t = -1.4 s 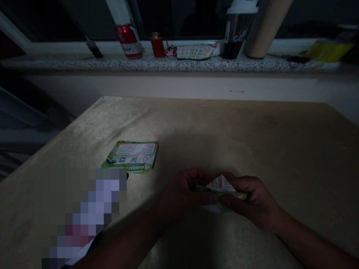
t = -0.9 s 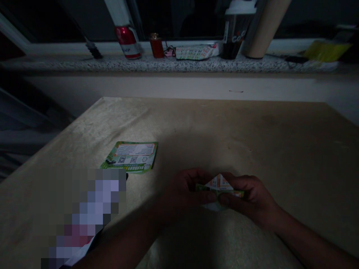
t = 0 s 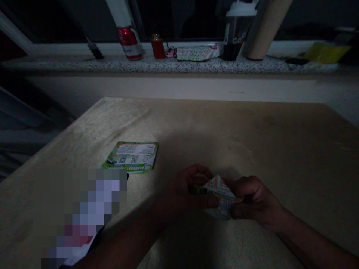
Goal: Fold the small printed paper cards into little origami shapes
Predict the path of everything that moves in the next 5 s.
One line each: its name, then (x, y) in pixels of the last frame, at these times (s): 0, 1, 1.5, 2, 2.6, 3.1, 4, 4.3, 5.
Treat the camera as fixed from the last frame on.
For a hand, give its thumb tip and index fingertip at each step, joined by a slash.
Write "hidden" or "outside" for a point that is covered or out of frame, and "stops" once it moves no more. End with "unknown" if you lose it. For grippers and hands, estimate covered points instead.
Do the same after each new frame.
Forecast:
folded printed paper card: (219, 196) (220, 190) (228, 186) (230, 183) (229, 182) (222, 190) (226, 182) (227, 183) (228, 187)
left hand: (220, 204)/(212, 181) (223, 204)/(209, 178) (219, 198)/(207, 174) (215, 194)/(205, 171) (211, 190)/(200, 171) (201, 181)/(194, 172) (205, 183)/(206, 182) (208, 182)/(210, 178) (211, 186)/(208, 189)
right hand: (230, 215)/(233, 220) (222, 204)/(223, 212) (223, 194)/(222, 200) (226, 190)/(220, 187) (225, 192)/(218, 184) (240, 177)/(226, 175) (223, 187)/(218, 187) (223, 188)/(228, 197) (223, 192)/(223, 198)

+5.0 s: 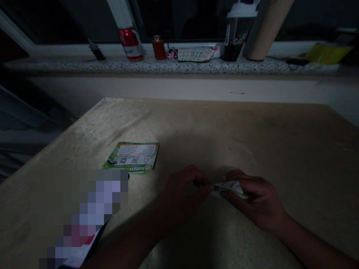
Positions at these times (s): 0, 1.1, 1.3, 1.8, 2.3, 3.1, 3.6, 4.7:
folded printed paper card: (229, 188) (229, 201) (228, 201) (229, 200) (226, 187) (212, 184) (212, 188) (216, 192)
left hand: (212, 187)/(208, 190) (217, 205)/(203, 219) (216, 203)/(200, 217) (218, 203)/(205, 219) (213, 189)/(203, 201) (213, 185)/(212, 187) (212, 189)/(206, 198) (218, 194)/(218, 191)
right hand: (224, 193)/(224, 199) (226, 209)/(225, 214) (226, 210)/(225, 213) (226, 210)/(224, 213) (222, 193)/(219, 196) (229, 186)/(226, 184) (227, 188)/(225, 191) (225, 190)/(239, 208)

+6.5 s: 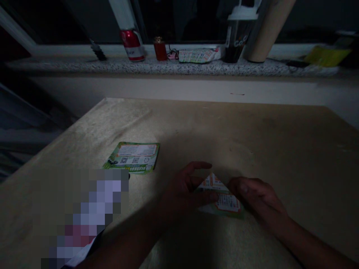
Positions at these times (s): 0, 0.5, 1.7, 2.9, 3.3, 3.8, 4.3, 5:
folded printed paper card: (219, 196) (225, 202) (226, 186) (221, 184) stops
left hand: (220, 198)/(209, 169) (220, 197)/(217, 174) (204, 196)/(210, 187) (212, 197)/(216, 195) (211, 197)/(216, 194) (209, 189)/(213, 189) (208, 186)/(209, 181) (208, 186)/(206, 178)
right hand: (236, 185)/(231, 200) (229, 194)/(221, 192) (237, 183)/(228, 175) (236, 196)/(221, 187) (234, 195)/(222, 191) (230, 189)/(221, 188) (228, 187)/(222, 188) (229, 185)/(224, 189)

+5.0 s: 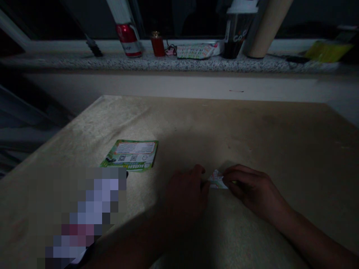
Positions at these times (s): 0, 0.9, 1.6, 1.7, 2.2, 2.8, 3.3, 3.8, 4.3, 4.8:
folded printed paper card: (217, 180) (218, 180) (218, 180) (219, 180) (220, 180) (220, 179) (220, 184) (221, 189) (221, 192) (221, 193)
left hand: (207, 183)/(204, 175) (202, 187)/(212, 180) (206, 188)/(214, 181) (207, 187)/(216, 181) (213, 187)/(215, 187) (213, 182)/(215, 183) (219, 188)/(216, 189) (221, 193)/(220, 192) (220, 195)/(220, 195) (218, 196)/(218, 197)
right hand: (227, 182)/(223, 186) (229, 180)/(225, 185) (229, 180)/(223, 183) (230, 181)/(223, 184) (229, 180)/(224, 185) (225, 185)/(219, 182) (228, 188)/(225, 186) (226, 194)/(224, 193) (226, 195)/(224, 195) (226, 195)/(225, 199)

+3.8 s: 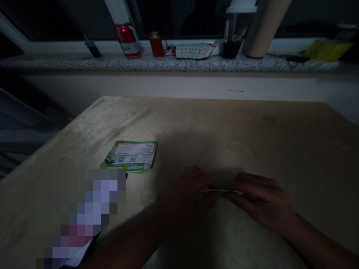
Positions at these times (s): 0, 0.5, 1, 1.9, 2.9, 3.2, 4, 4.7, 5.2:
folded printed paper card: (221, 191) (221, 193) (221, 194) (221, 184) (221, 191) (218, 192) (216, 183) (215, 184) (216, 181)
left hand: (221, 194)/(220, 193) (220, 196)/(220, 196) (218, 197)/(218, 198) (214, 185)/(214, 188) (221, 195)/(215, 195) (221, 199)/(206, 199) (206, 185)/(202, 186) (205, 186)/(196, 190) (208, 185)/(198, 190)
right hand: (226, 195)/(224, 195) (226, 196)/(224, 197) (226, 196)/(225, 200) (233, 187)/(232, 190) (231, 194)/(227, 194) (233, 196)/(228, 196) (234, 187)/(228, 186) stops

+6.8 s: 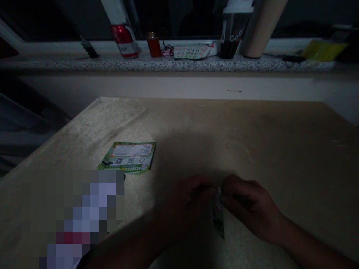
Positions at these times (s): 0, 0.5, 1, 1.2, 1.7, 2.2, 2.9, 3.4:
folded printed paper card: (218, 209) (215, 213) (211, 222) (210, 219) (210, 201) (213, 215) (216, 207) (217, 218)
left hand: (215, 190)/(216, 196) (220, 198)/(216, 196) (222, 206)/(215, 194) (225, 206)/(219, 199) (219, 203)/(222, 207) (222, 205)/(223, 212) (219, 198)/(220, 205) (224, 204)/(218, 217)
right hand: (222, 198)/(232, 209) (223, 195)/(224, 200) (223, 209)/(217, 199) (223, 208)/(224, 208) (224, 200)/(225, 208) (225, 204)/(216, 200) (225, 197)/(234, 207) (227, 203)/(238, 216)

